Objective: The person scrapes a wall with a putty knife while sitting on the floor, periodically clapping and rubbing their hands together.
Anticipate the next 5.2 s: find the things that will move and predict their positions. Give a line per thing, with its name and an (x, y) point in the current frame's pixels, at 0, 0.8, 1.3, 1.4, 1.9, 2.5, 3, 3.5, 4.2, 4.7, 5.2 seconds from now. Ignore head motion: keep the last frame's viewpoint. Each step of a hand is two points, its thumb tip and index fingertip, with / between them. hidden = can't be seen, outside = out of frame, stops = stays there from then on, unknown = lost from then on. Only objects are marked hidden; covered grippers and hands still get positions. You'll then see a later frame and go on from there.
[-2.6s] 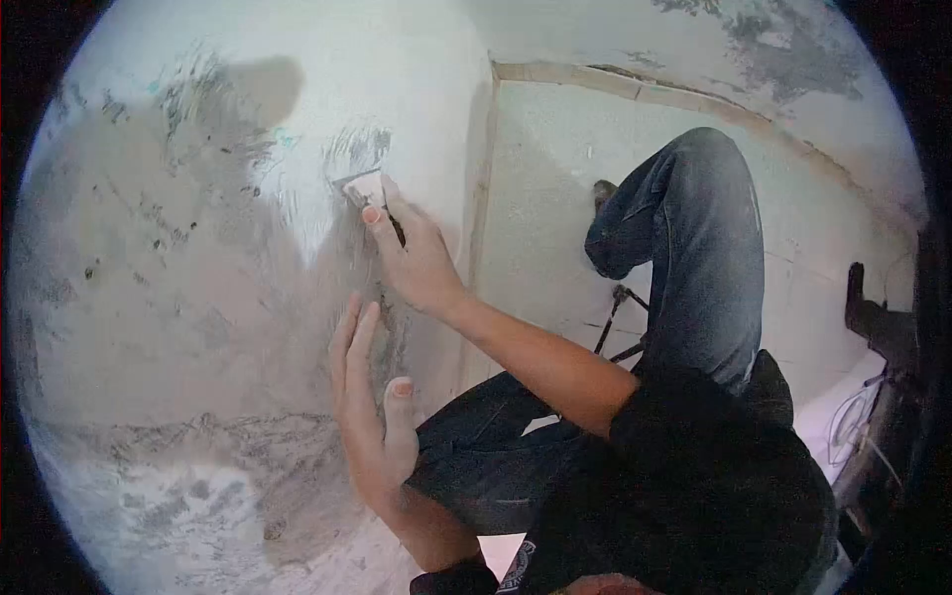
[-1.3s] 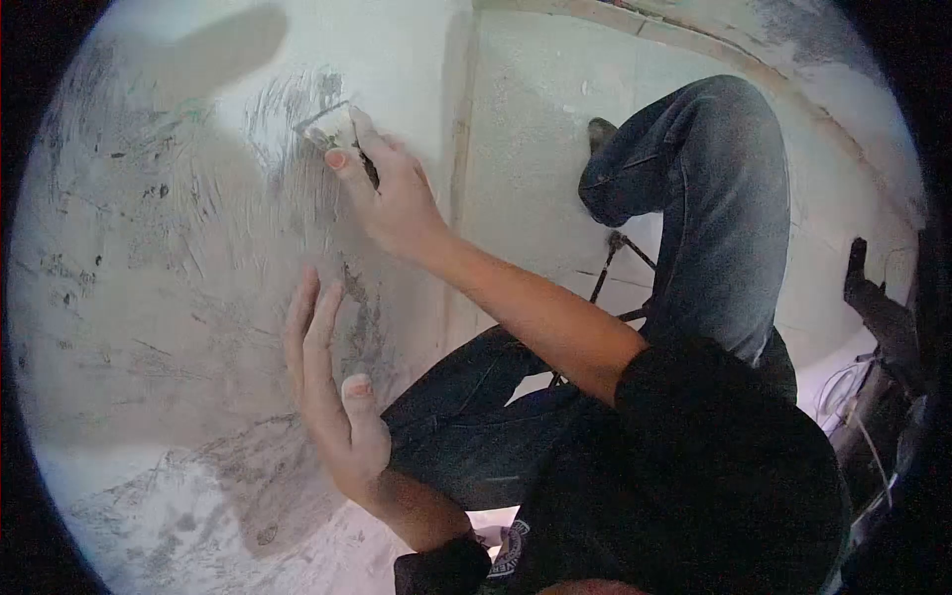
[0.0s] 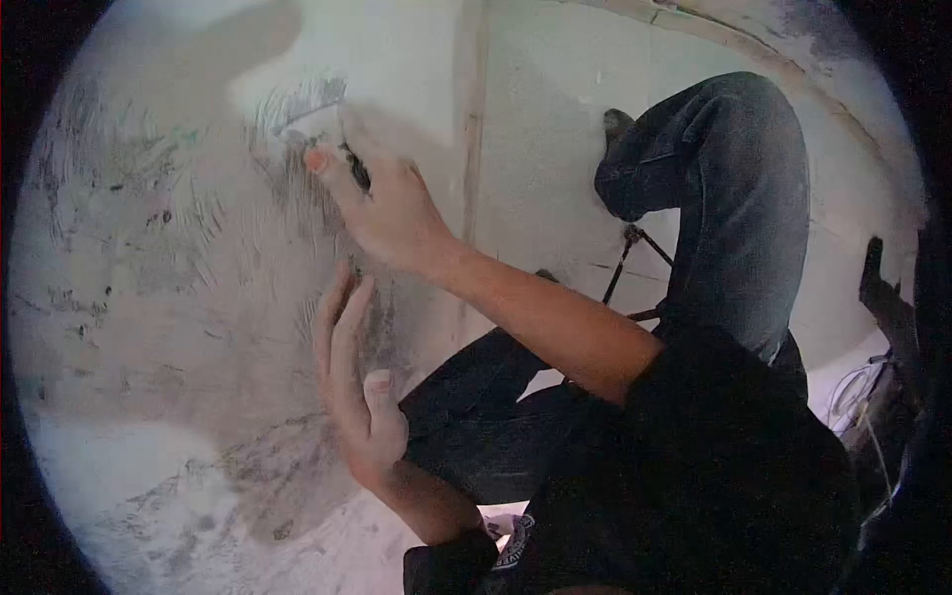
putty knife with a dark handle: (333, 140) (331, 122) (385, 229) (359, 313) (535, 257) (430, 230) (243, 266) (247, 253) (433, 349) (449, 251) (346, 173)
left hand: (383, 359)/(365, 277) (371, 357)/(354, 272) (353, 343)/(338, 261) (336, 347)/(351, 264) (559, 429)/(537, 357) (252, 594)/outside (225, 579)/outside (231, 583)/outside (414, 397)/(406, 302) (410, 310)/(370, 255) (379, 186)/(342, 175)
right hand: (319, 143)/(340, 136) (314, 120)/(345, 132) (381, 248)/(374, 199) (383, 332)/(366, 263) (541, 232)/(504, 241) (417, 278)/(420, 156) (238, 302)/(235, 176) (230, 254)/(246, 145) (470, 395)/(442, 323) (436, 276)/(422, 248) (357, 224)/(354, 196)

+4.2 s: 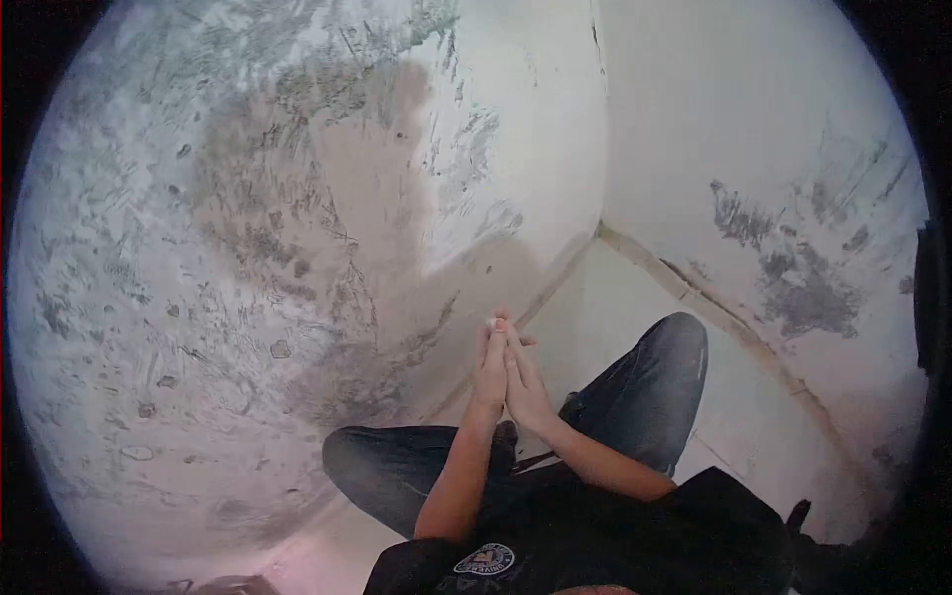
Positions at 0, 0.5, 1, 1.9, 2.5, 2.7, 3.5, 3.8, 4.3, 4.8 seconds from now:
putty knife with a dark handle: (498, 329) (518, 313) (502, 255) (507, 252) (518, 247) (516, 243) (507, 252) (512, 254) (466, 315) (494, 289)
left hand: (496, 322)/(498, 308) (515, 299)/(490, 287) (516, 267)/(498, 255) (524, 263)/(505, 244) (528, 260)/(513, 245) (533, 256)/(514, 243) (519, 266)/(502, 253) (526, 261)/(511, 245) (496, 303)/(466, 282) (502, 317)/(470, 285)
right hand: (503, 353)/(503, 328) (511, 314)/(503, 308) (489, 276)/(491, 268) (499, 254)/(505, 242) (504, 264)/(499, 252) (520, 247)/(516, 235) (504, 260)/(508, 248) (491, 278)/(500, 267) (457, 336)/(458, 324) (485, 303)/(481, 296)

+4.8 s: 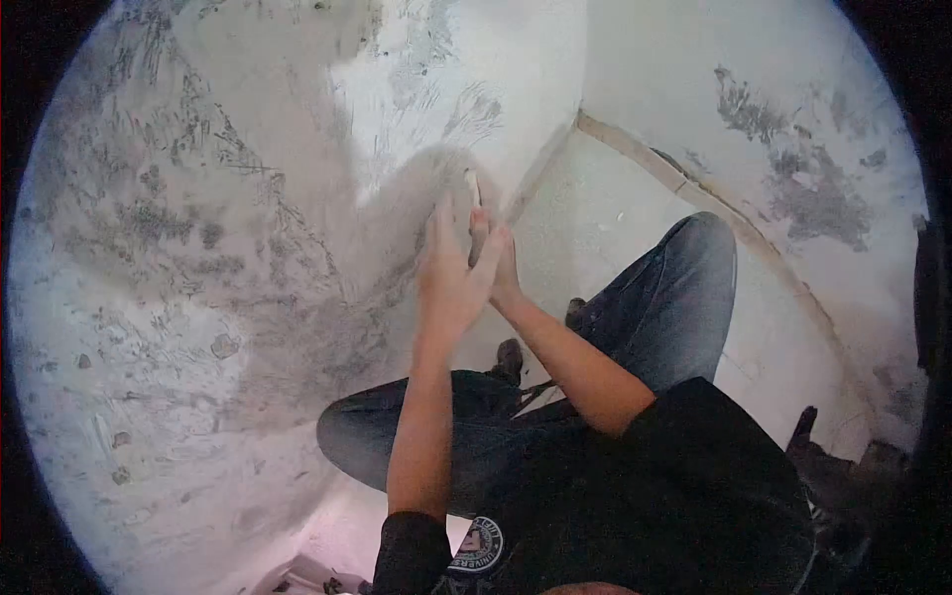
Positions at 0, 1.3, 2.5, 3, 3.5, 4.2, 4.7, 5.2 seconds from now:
putty knife with a dark handle: (474, 196) (481, 155) (490, 144) (468, 259) (483, 263) (482, 131) (489, 131) (511, 130)
left hand: (494, 232)/(445, 197) (504, 176)/(471, 160) (513, 163)/(489, 161) (487, 231)/(491, 239) (489, 263)/(473, 248) (397, 312)/(370, 264) (374, 320)/(373, 284) (398, 280)/(397, 259)
right hand: (466, 216)/(460, 208) (469, 183)/(464, 181) (476, 166)/(477, 165) (476, 290)/(481, 249) (487, 292)/(496, 266) (475, 131)/(478, 143) (493, 118)/(481, 138) (517, 118)/(497, 143)

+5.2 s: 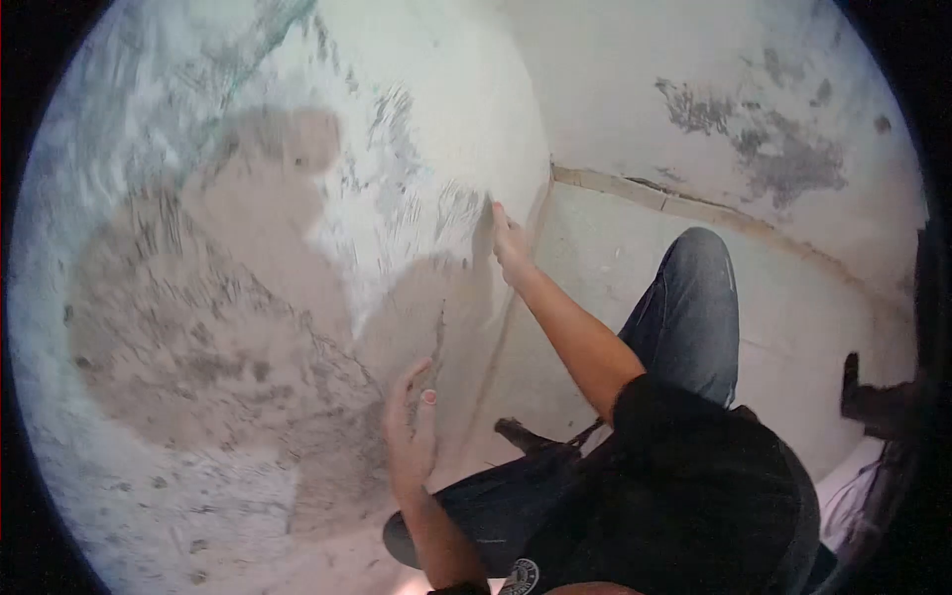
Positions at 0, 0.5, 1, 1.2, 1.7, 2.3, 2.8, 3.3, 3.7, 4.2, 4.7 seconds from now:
putty knife with a dark handle: (494, 213) (570, 248) (613, 227) (606, 211) (610, 217) (519, 320) (455, 303) (456, 296) (451, 292) (452, 281) (467, 257)
left hand: (434, 386)/(427, 366) (538, 398)/(501, 360) (473, 276)/(480, 228) (455, 258)/(462, 213) (523, 317)/(508, 299) (531, 325)/(520, 312) (478, 372)/(436, 341) (494, 320)/(442, 300) (486, 308)/(438, 296) (468, 296)/(441, 290) (476, 268)/(456, 266)
right hand: (496, 201)/(486, 227) (572, 253)/(565, 243) (610, 223)/(606, 222) (598, 218)/(596, 218) (604, 219)/(605, 225) (539, 331)/(522, 307) (453, 307)/(454, 294) (448, 324)/(445, 304) (478, 301)/(449, 291) (444, 313)/(441, 303) (459, 290)/(469, 264)

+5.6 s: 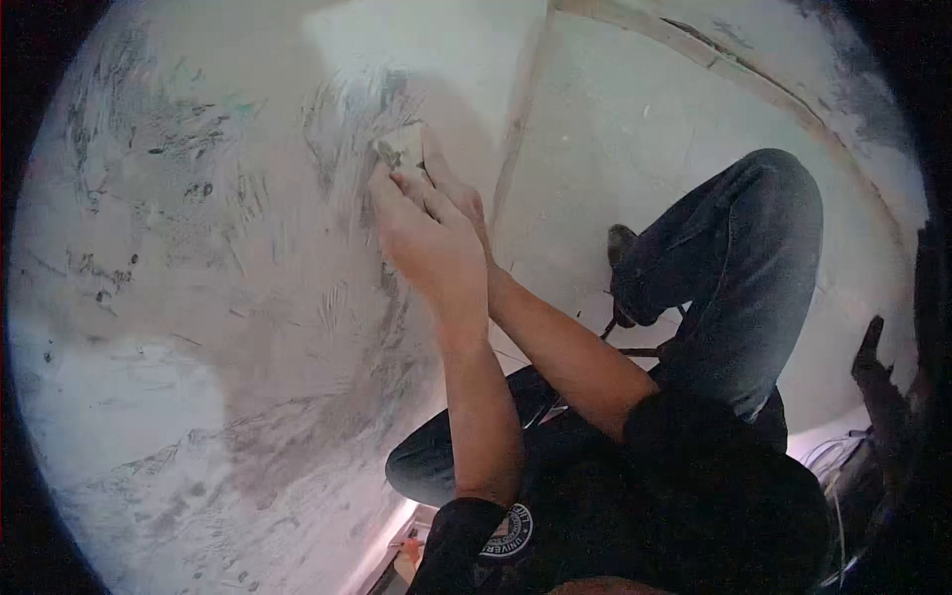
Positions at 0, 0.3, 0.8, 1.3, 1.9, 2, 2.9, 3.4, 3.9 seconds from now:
putty knife with a dark handle: (408, 153) (413, 143) (418, 133) (405, 139) (423, 100) (457, 122) (380, 243) (398, 185) (399, 196)
left hand: (420, 180)/(382, 174) (433, 174)/(400, 166) (432, 160)/(394, 145) (424, 161)/(384, 153) (461, 116)/(432, 113) (492, 156)/(458, 141) (398, 260)/(392, 270) (414, 229)/(403, 242) (419, 200)/(409, 211)
right hand: (403, 233)/(404, 190) (404, 224)/(412, 170) (412, 203)/(414, 160) (417, 171)/(418, 149) (436, 165)/(438, 168) (455, 135)/(437, 165) (382, 277)/(395, 213) (386, 251)/(399, 188) (402, 217)/(417, 170)

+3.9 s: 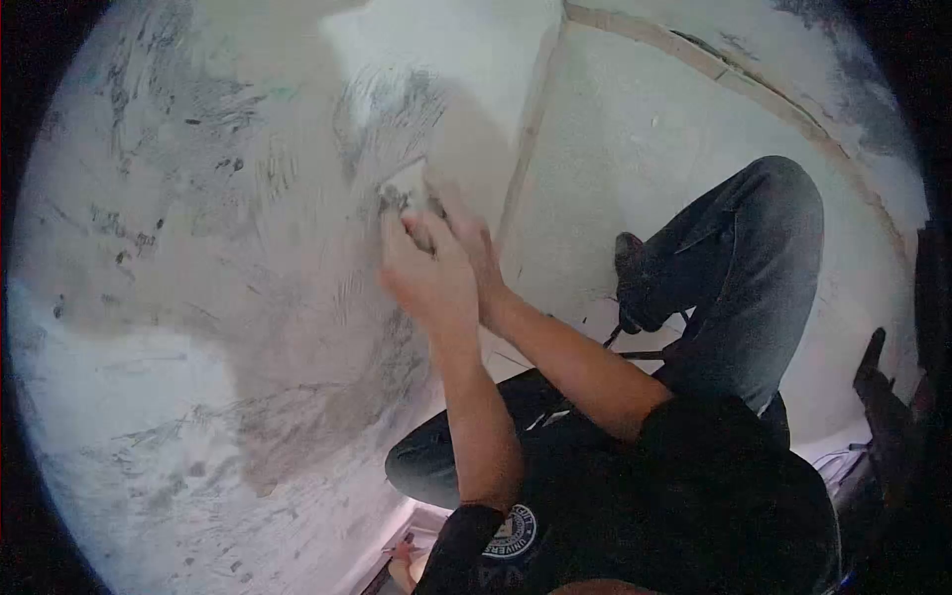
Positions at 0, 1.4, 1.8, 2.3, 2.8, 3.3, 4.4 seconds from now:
putty knife with a dark handle: (411, 195) (409, 200) (403, 206) (412, 193) (398, 206) (496, 173) (476, 342)
left hand: (431, 198)/(420, 209) (429, 216)/(406, 212) (420, 219)/(401, 226) (427, 205)/(415, 222) (413, 208)/(405, 230) (501, 173)/(487, 187) (402, 397)/(401, 350)
right hand: (413, 214)/(429, 170) (408, 231)/(420, 188) (403, 242)/(422, 189) (410, 222)/(428, 171) (402, 236)/(417, 196) (464, 196)/(469, 170) (480, 362)/(476, 347)

